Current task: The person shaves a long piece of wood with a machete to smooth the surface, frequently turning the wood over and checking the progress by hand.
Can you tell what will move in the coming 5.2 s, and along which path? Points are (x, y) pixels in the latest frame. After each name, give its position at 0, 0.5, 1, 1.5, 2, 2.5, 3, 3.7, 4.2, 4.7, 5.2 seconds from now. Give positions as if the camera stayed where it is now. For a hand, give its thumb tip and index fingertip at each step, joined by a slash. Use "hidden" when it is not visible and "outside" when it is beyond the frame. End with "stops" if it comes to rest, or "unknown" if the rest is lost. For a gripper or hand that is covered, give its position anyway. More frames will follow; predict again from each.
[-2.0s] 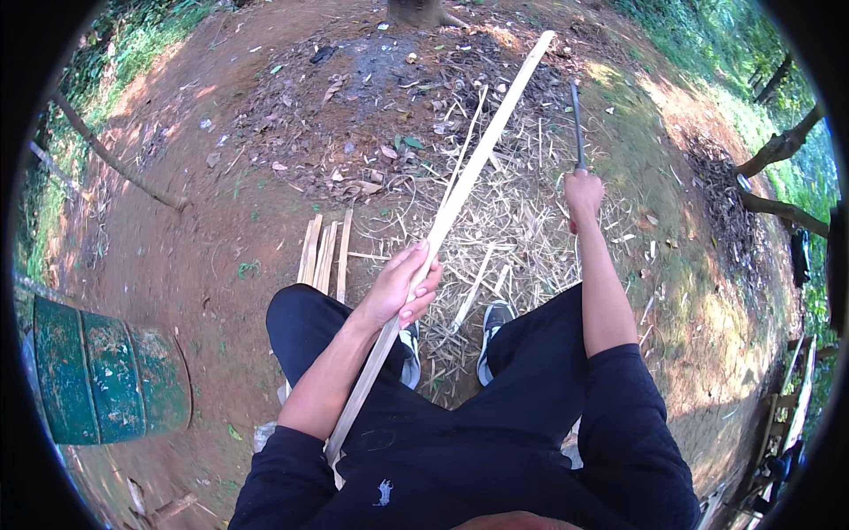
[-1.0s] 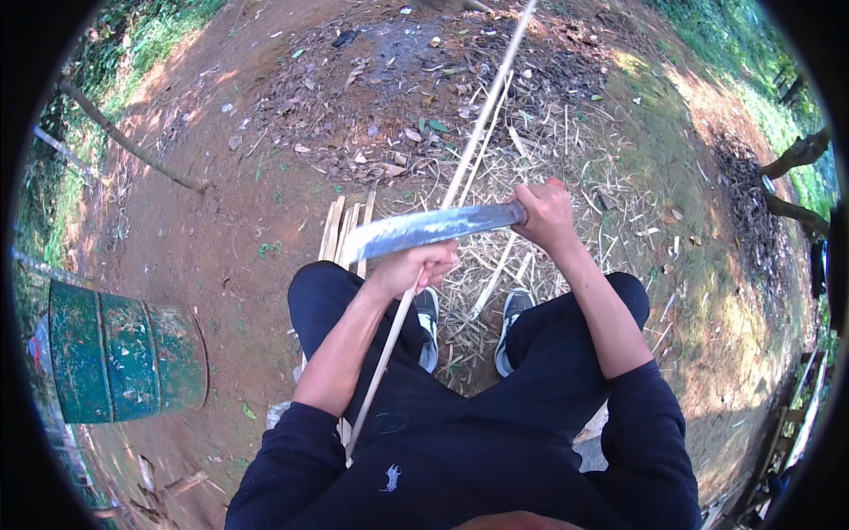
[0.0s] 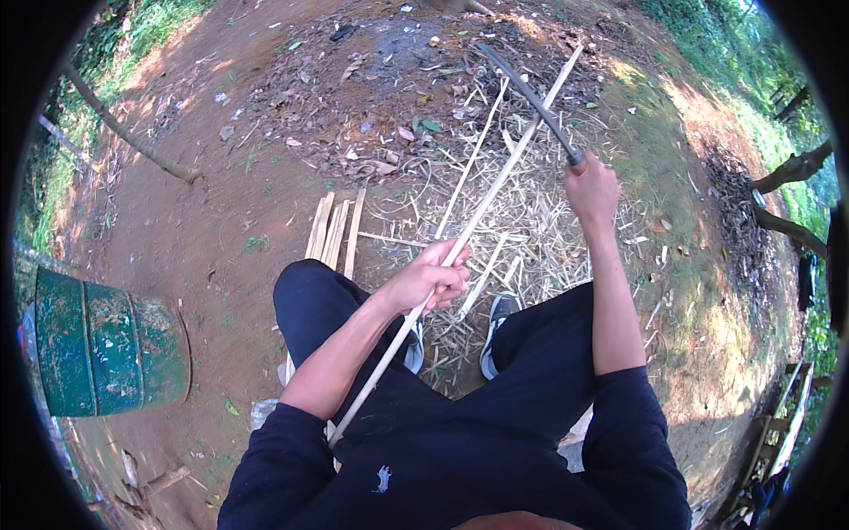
long pale wooden slat: (459, 246) (425, 222) (445, 214) (441, 236) (437, 245) (466, 248) (464, 242) (468, 255) (469, 261) (464, 295) (444, 265)
steel machete: (536, 103) (496, 193) (430, 240) (433, 211) (447, 224) (476, 219) (516, 146) (539, 142) (543, 143) (532, 169) (651, 191)
left hand: (462, 284)/(456, 262) (435, 266)/(426, 243) (446, 274)/(421, 273) (450, 274)/(440, 254) (447, 282)/(440, 260) (455, 300)/(453, 277) (457, 292)/(455, 268) (455, 310)/(455, 285) (452, 320)/(452, 297) (455, 334)/(457, 313) (462, 290)/(453, 278)
right hand: (570, 161)/(578, 168) (547, 181)/(556, 186) (495, 216)/(505, 214) (510, 200)/(519, 208) (516, 199)/(520, 206) (545, 205)/(548, 200) (564, 179)/(570, 187) (579, 180)/(584, 183) (587, 175)/(596, 179) (589, 184)/(590, 181) (628, 194)/(633, 202)

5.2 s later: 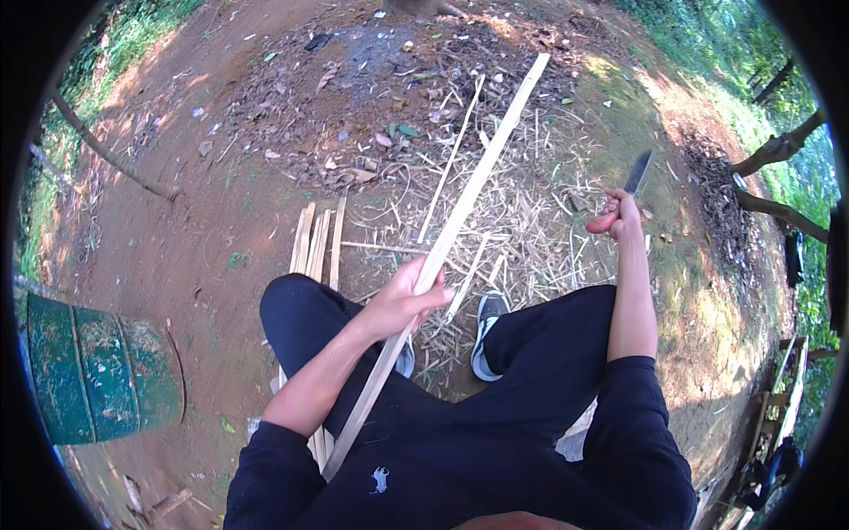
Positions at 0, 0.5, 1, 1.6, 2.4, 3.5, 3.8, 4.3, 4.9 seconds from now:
long pale wooden slat: (431, 268) (436, 241) (436, 244) (430, 233) (430, 241) (428, 255) (436, 249) (455, 263) (447, 254)
steel machete: (633, 183) (579, 111) (413, 209) (378, 266) (430, 182) (450, 169) (506, 130) (571, 113) (452, 212)
left hand: (450, 292)/(441, 280) (439, 229)/(458, 231) (440, 231)/(452, 230) (417, 227)/(435, 228) (421, 233)/(439, 234) (419, 243)/(440, 247) (421, 248)/(442, 256) (438, 266)/(456, 277) (436, 254)/(452, 261)
right hand: (610, 187)/(616, 195) (570, 167)/(577, 180) (486, 221)/(495, 220) (459, 254)/(460, 247) (503, 201)/(509, 203) (513, 191)/(521, 203) (548, 175)/(554, 182) (586, 163)/(589, 171) (518, 213)/(522, 212)

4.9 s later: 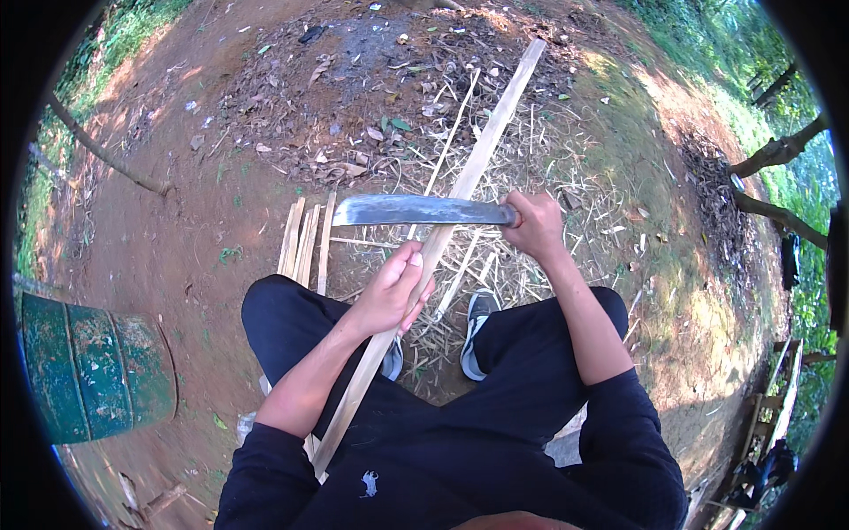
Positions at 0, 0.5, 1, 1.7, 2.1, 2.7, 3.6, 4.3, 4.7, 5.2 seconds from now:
long pale wooden slat: (431, 254) (419, 253) (410, 249) (396, 254) (334, 254) (301, 174) (395, 214) (435, 221) (404, 267) (410, 241)
steel machete: (438, 209) (400, 237) (434, 176) (430, 181) (428, 182) (486, 128) (371, 231) (387, 194) (400, 188) (371, 243)
left hand: (419, 255)/(436, 262) (433, 265)/(433, 258) (404, 236)/(430, 235) (378, 220)/(413, 237) (328, 189)/(351, 207) (261, 138)/(272, 130) (380, 230)/(376, 199) (378, 253)/(377, 249) (420, 269)/(424, 275) (418, 262)/(428, 265)
right hand: (507, 211)/(510, 210) (480, 232)/(479, 225) (489, 209)/(497, 211) (487, 210)/(493, 215) (493, 213)/(502, 217) (519, 181)/(533, 199) (436, 246)/(443, 165) (439, 237)/(438, 205) (460, 223)/(465, 190) (454, 249)/(457, 245)

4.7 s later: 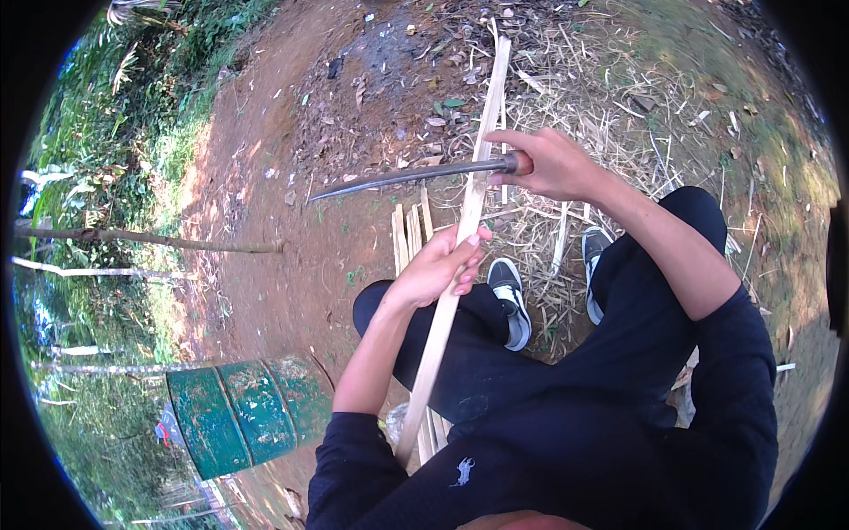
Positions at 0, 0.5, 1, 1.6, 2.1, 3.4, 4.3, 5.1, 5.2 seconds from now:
long pale wooden slat: (466, 238) (463, 213) (450, 224) (479, 243) (466, 222) (477, 228) (465, 219) (476, 229) (469, 222)
steel machete: (427, 172) (434, 227) (449, 205) (531, 54) (441, 226) (464, 133) (450, 197) (484, 101) (456, 165)
left hand: (479, 235)/(490, 239) (477, 229)/(489, 228) (464, 213)/(474, 218) (492, 241)/(501, 245) (478, 218)/(492, 221) (484, 228)/(489, 235) (461, 215)/(470, 223) (476, 219)/(478, 228) (475, 217)/(479, 227)
right hand: (498, 178)/(489, 145) (513, 203)/(513, 199) (510, 175)/(512, 169) (571, 83)/(577, 88) (501, 185)/(508, 183) (531, 137)/(536, 138) (512, 166)/(520, 168) (538, 121)/(547, 124) (523, 152)/(530, 152)

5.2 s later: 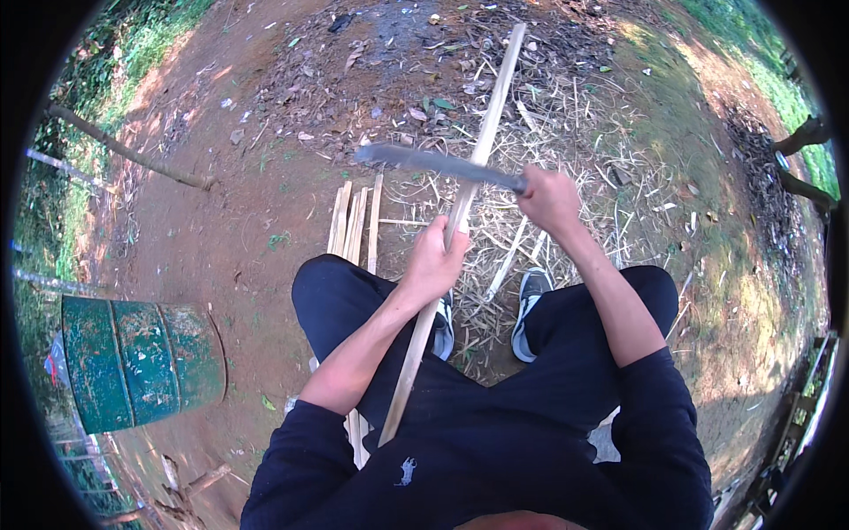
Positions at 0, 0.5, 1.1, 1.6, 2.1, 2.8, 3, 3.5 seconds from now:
long pale wooden slat: (455, 229) (439, 219) (454, 235) (447, 220) (469, 216) (465, 230) (468, 236) (434, 233)
steel machete: (454, 167) (447, 177) (435, 199) (446, 196) (439, 183) (465, 177) (473, 171) (483, 155)
left hand: (466, 227)/(461, 237) (431, 208)/(450, 233) (442, 214)/(454, 240) (430, 206)/(444, 235) (447, 216)/(460, 255) (456, 208)/(467, 241) (464, 204)/(474, 235) (429, 200)/(441, 227)
right hand: (525, 182)/(532, 184) (523, 182)/(529, 184) (522, 189)/(528, 188) (532, 190)/(536, 185) (529, 193)/(534, 187) (531, 177)/(539, 173) (536, 174)/(544, 167) (548, 178)/(554, 176)

